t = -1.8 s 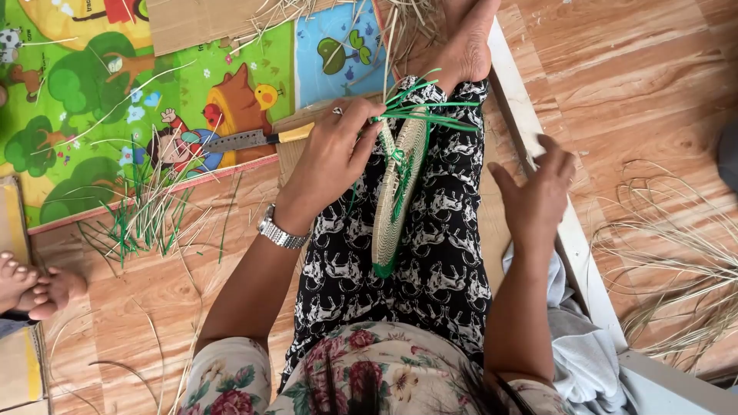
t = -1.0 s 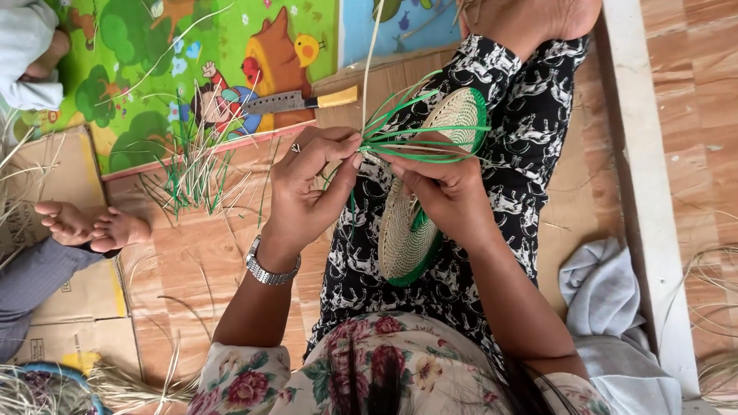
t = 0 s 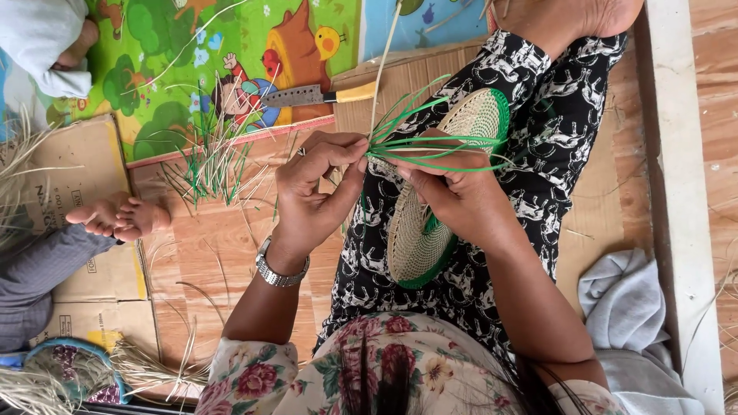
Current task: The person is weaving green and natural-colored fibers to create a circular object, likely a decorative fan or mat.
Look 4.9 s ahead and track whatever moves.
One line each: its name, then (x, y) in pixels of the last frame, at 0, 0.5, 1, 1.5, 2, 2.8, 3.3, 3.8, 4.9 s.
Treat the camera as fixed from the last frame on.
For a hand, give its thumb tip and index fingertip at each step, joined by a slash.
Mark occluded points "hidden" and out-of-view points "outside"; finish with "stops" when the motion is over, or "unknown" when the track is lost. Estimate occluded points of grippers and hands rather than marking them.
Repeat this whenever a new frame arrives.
green and cream woven fan: (443, 187) (442, 191) (441, 190) (440, 189) (440, 189) (420, 202) (425, 199) (435, 195) (438, 191)
left hand: (361, 161)/(365, 153) (350, 160)/(359, 155) (349, 163)/(350, 155) (353, 165)/(354, 155) (353, 160)/(355, 150) (362, 177)/(356, 160) (359, 162)/(360, 161) (359, 157)/(361, 156) (358, 156)/(359, 160)
right hand: (406, 165)/(388, 151) (398, 168)/(373, 167) (388, 169)/(361, 172) (390, 162)/(375, 160) (378, 161)/(371, 157) (382, 165)/(387, 166) (379, 157)/(378, 159) (399, 160)/(384, 150) (404, 169)/(365, 164)

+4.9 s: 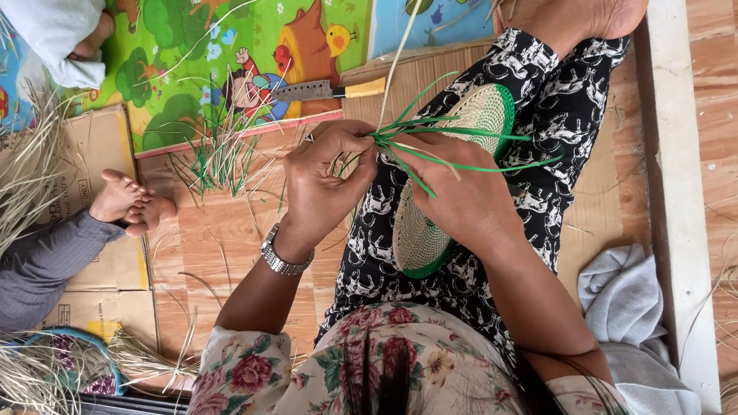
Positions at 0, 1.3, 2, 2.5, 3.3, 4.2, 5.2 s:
green and cream woven fan: (450, 181) (456, 179) (459, 182) (457, 176) (459, 179) (458, 176) (465, 173)
left hand: (372, 144)/(374, 148) (372, 146)/(371, 145) (374, 147)/(375, 146) (376, 142)/(370, 127) (372, 132)/(378, 130) (377, 177)/(394, 185) (364, 129)/(359, 137)
right hand: (418, 158)/(380, 151) (403, 144)/(394, 139) (405, 147)/(397, 140) (397, 144)/(386, 135) (397, 139)/(389, 134) stops

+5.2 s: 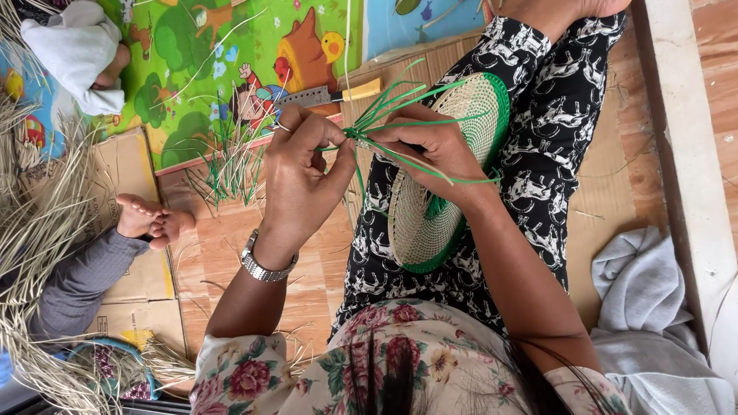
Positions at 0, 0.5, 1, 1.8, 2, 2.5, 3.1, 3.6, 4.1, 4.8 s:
left hand: (346, 139)/(339, 146) (343, 138)/(337, 143) (338, 142)/(332, 145) (333, 144)/(324, 145) (333, 139)/(326, 140) (329, 141)/(322, 137) (318, 135)/(322, 135) (338, 148)/(339, 130) (377, 143)/(370, 122) (395, 144)/(396, 126)
right hand: (380, 145)/(367, 139) (381, 140)/(367, 136) (376, 142)/(358, 138) (368, 141)/(349, 138) (366, 137)/(348, 132) (371, 139)/(353, 134) (369, 137)/(348, 139) (371, 148)/(363, 136) (389, 142)/(391, 131) (427, 162)/(432, 164)

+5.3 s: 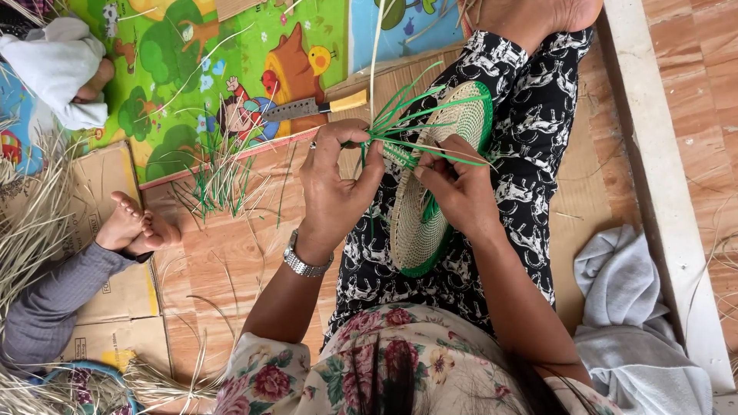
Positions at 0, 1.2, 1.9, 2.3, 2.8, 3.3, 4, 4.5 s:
green and cream woven fan: (437, 180) (433, 187) (409, 200) (408, 201) (409, 202) (397, 247) (398, 292) (405, 274)
left hand: (377, 143)/(366, 136) (371, 153)/(362, 151) (358, 160)/(353, 155) (350, 161)/(350, 152) (365, 165)/(345, 149) (377, 193)/(353, 176) (394, 198)/(373, 170) (380, 212)/(370, 199)
right hand: (416, 168)/(421, 170) (399, 156)/(387, 160) (388, 167)/(381, 171) (386, 164)/(378, 166) (379, 164)/(370, 170) (391, 211)/(372, 207) (399, 241)/(391, 242) (456, 229)/(447, 226)

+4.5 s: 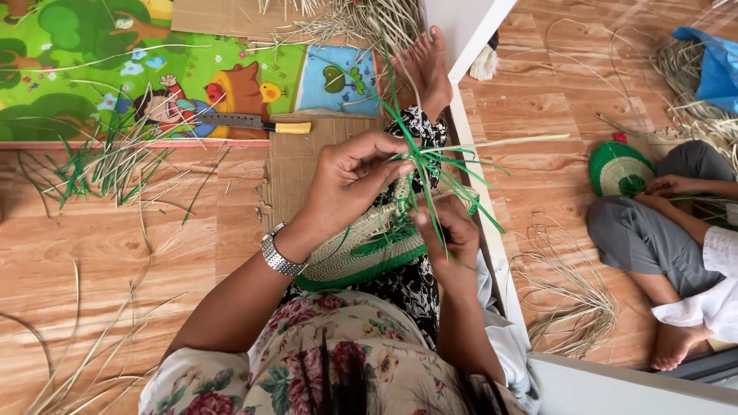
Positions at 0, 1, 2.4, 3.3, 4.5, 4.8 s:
green and cream woven fan: (383, 236) (383, 247) (373, 252) (370, 237) (389, 236) (391, 237)
thin black weaving tool: hidden hidden (494, 151) (466, 189) (472, 192) (458, 183)
left hand: (404, 166)/(409, 150) (421, 176)/(426, 158) (409, 178)/(417, 158) (402, 164)/(414, 141) (417, 174)/(435, 151) (415, 172)/(437, 151)
right hand: (416, 215)/(412, 211) (461, 179)/(450, 165) (429, 149)/(416, 142) (422, 156)/(412, 156) (441, 162)/(436, 162) (438, 160)/(435, 161)

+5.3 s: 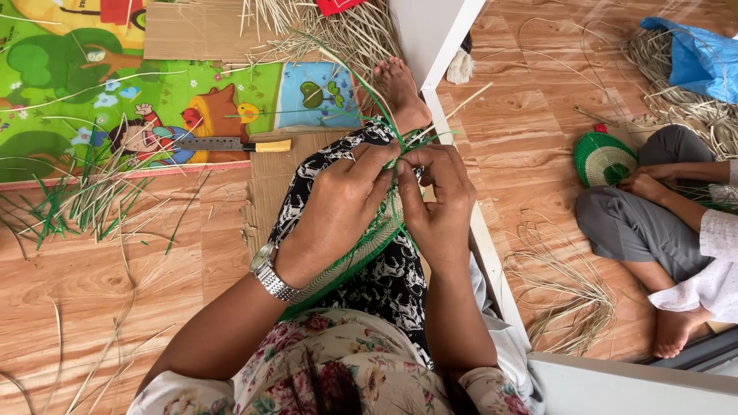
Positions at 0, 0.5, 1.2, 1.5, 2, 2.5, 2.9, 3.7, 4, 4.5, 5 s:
green and cream woven fan: (367, 244) (363, 245) (363, 248) (364, 247) (360, 251) (351, 233) (371, 247) (366, 250) stops
left hand: (386, 173)/(401, 144) (385, 170)/(394, 144) (384, 171)/(400, 146) (385, 170)/(398, 147) (383, 165)/(392, 143) (363, 149)/(359, 125) (377, 163)/(375, 145) (363, 177)/(361, 149) (360, 179)/(357, 152) (360, 178)/(359, 153) (355, 176)/(350, 153)
right hand: (402, 161)/(402, 160) (395, 157)/(399, 150) (405, 153)/(403, 157) (407, 150)/(404, 155) (404, 147)/(401, 145) (540, 119)/(542, 131) (594, 199)/(592, 196) (388, 186)/(376, 168) (383, 187)/(373, 166) (383, 183)/(372, 164) (377, 183)/(365, 163)

